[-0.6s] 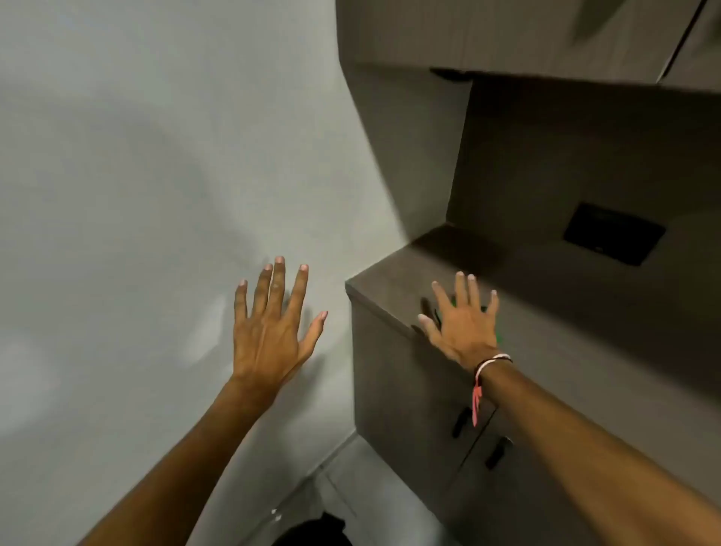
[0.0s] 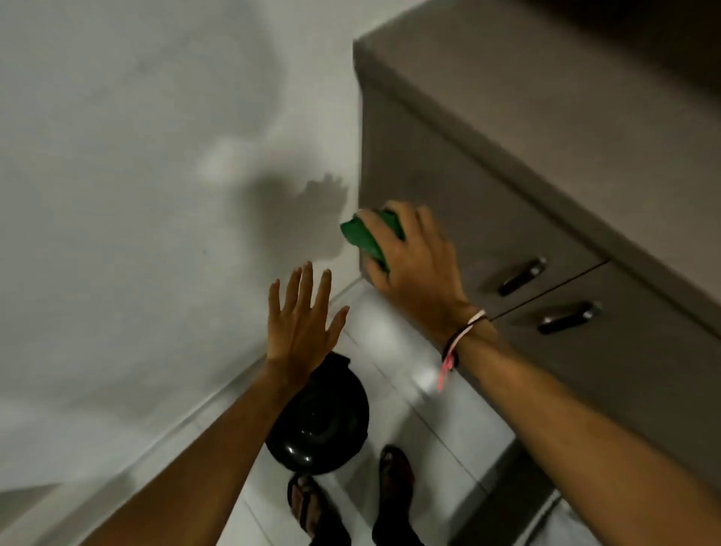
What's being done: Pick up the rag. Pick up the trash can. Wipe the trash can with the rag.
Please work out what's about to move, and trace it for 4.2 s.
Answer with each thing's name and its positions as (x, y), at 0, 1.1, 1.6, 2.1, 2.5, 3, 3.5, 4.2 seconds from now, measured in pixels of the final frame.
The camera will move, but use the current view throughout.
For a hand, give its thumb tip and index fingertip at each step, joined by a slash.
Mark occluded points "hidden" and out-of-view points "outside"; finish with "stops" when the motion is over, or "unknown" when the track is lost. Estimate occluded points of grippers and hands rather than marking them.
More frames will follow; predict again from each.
green rag: (373, 233) (355, 426) (316, 430) (327, 426) (317, 444) (325, 434) (341, 446) (315, 424)
black pedal trash can: (320, 414) (297, 447) (285, 448) (282, 451) (285, 454) (284, 459) (289, 464) (297, 472)
left hand: (346, 305)/(323, 277) (305, 459)/(291, 431) (299, 448)/(281, 424) (283, 451)/(263, 431) (273, 448)/(251, 435) (270, 461)/(251, 445) (279, 463)/(263, 446) (302, 471)/(287, 454)
right hand: (368, 252)/(369, 216) (346, 421)/(347, 409) (308, 431)/(309, 418) (319, 419)/(324, 415) (312, 440)/(308, 432) (324, 432)/(321, 422) (328, 442)/(332, 426) (307, 420)/(306, 415)

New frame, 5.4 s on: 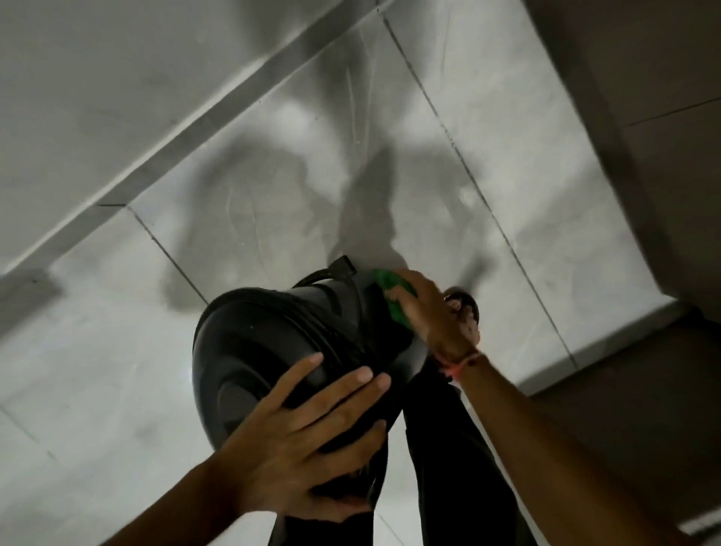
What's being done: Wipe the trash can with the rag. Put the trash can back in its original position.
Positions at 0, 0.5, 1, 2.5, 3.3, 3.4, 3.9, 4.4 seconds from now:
green rag: (397, 295) (408, 289) (545, 216) (365, 177) (376, 282) (377, 290) (342, 181) (461, 292)
black pedal trash can: (306, 366) (305, 370) (322, 257) (287, 272) (280, 279) (287, 281) (285, 285) (317, 252)
left hand: (373, 491)/(380, 415) (381, 462)/(363, 396) (281, 110)/(238, 137) (265, 294)/(202, 202) (236, 287)/(161, 205) (248, 299)/(182, 213) (260, 310)/(198, 229) (351, 173)/(298, 80)
right hand: (387, 292)/(377, 281) (404, 276)/(395, 267) (592, 210)/(554, 190) (360, 169)/(361, 157) (378, 248)/(352, 261) (377, 267)/(360, 279) (336, 160)/(328, 179) (466, 257)/(440, 264)

